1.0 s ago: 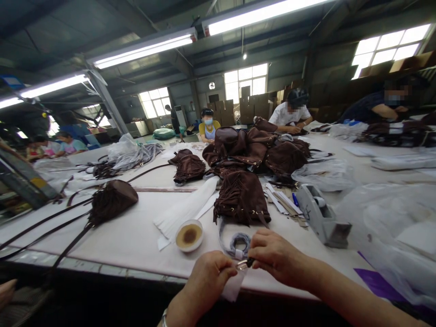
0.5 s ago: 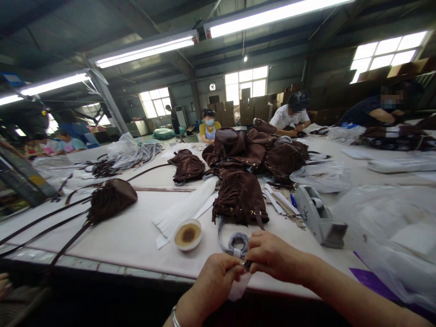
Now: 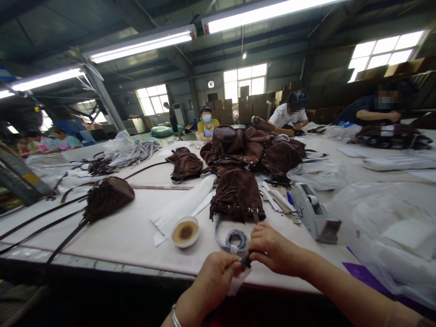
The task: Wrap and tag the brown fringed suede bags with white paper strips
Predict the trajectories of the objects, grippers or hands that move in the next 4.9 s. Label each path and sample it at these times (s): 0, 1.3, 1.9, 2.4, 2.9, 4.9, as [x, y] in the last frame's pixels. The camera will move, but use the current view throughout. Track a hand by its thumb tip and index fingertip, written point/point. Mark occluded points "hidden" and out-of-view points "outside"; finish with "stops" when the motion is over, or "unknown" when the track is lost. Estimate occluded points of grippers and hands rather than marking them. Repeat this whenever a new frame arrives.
brown fringed suede bag: [237, 194] [244, 204] [245, 199] [246, 200] [245, 200] [243, 199]
white paper sleeve: [238, 281] [241, 270] [246, 266] [248, 262] [250, 257] [252, 237]
left hand: [239, 266]/[243, 282] [241, 258]/[240, 271] [244, 250]/[243, 268] unknown
right hand: [249, 256]/[252, 260] [244, 261]/[249, 263] [261, 261]/[257, 256] [257, 268]/[257, 275] [261, 248]/[257, 251] [256, 220]/[252, 222]

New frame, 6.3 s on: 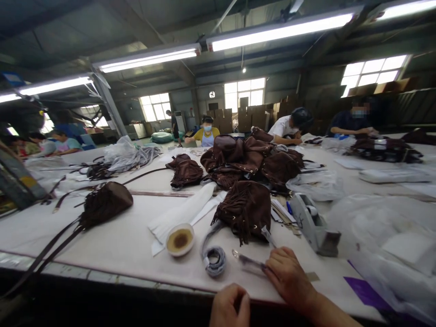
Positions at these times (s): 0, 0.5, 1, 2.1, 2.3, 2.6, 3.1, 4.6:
white paper sleeve: [258, 265] [262, 243] [252, 271] [250, 267] [248, 267] [248, 265] [248, 270] [245, 263]
left hand: [244, 285]/[247, 296] [245, 264]/[239, 262] [241, 268]/[239, 256] [238, 262]/[243, 267] [238, 260]/[242, 266] [238, 260]/[240, 257] [250, 282]/[247, 270] [241, 273]/[247, 270]
right hand: [265, 266]/[270, 274] [258, 277]/[264, 285] [248, 259]/[249, 260] [259, 259]/[256, 264] [249, 257]/[249, 259] [250, 260]/[245, 262] [251, 264]/[251, 266] [253, 267]/[248, 266]

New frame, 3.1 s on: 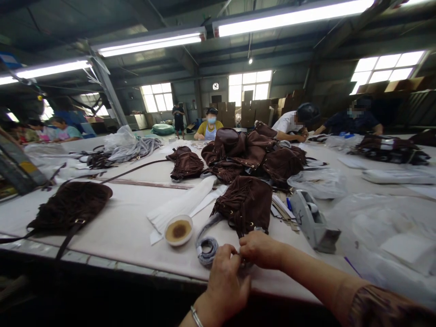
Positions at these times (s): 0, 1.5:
left hand: [247, 276]/[244, 263] [237, 266]/[244, 264]

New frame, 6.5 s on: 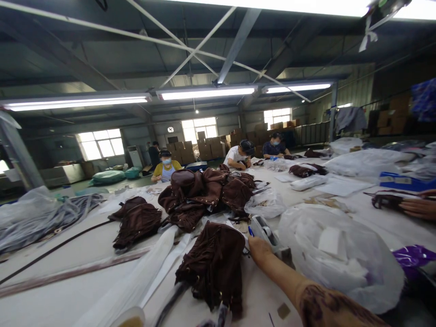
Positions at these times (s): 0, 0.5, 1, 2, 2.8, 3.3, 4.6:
white paper sleeve: hidden [217, 320] [214, 315] [217, 316] [221, 319] [213, 320] outside
tan cardboard strip: hidden [247, 269] outside outside hidden hidden hidden
right hand: [247, 243]/[249, 244] [253, 274]/[259, 287] outside outside [223, 325]/outside outside outside

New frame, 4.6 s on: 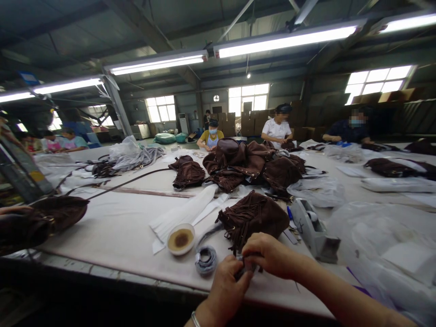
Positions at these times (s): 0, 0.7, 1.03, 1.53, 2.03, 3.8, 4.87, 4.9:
left hand: [251, 270]/[248, 281] [252, 273]/[253, 282] [250, 275]/[254, 279] [247, 274]/[244, 283] [252, 273]/[249, 282] [249, 264]/[247, 272] [241, 272]/[248, 269] [241, 272]/[248, 270]
right hand: [250, 260]/[245, 261] [249, 266]/[250, 273] [248, 267]/[251, 272] [249, 268]/[250, 273] [252, 282]/[245, 275] [337, 252]/[340, 259] [243, 264]/[253, 275] [244, 265]/[253, 276]

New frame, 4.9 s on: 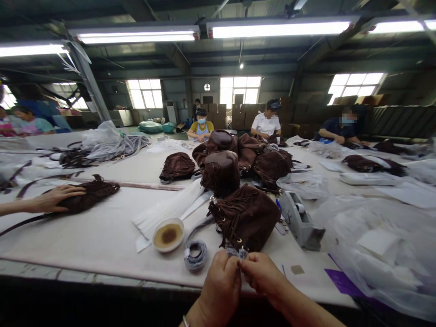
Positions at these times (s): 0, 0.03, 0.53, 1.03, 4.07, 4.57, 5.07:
brown fringed suede bag: [246, 217] [246, 217] [249, 220] [256, 220] hidden [252, 224] [243, 223]
white paper sleeve: [237, 254] [237, 254] [238, 257] [243, 258] hidden [271, 282] hidden
left hand: [234, 268]/[241, 265] [234, 268]/[241, 266] [238, 263]/[239, 261] [191, 233]/[194, 236] [231, 187]/[232, 184] [229, 244]/[225, 247] [242, 256]/[242, 259]
right hand: [236, 260]/[246, 269] [237, 261]/[246, 270] [239, 261]/[245, 267] [247, 264]/[245, 274] unknown

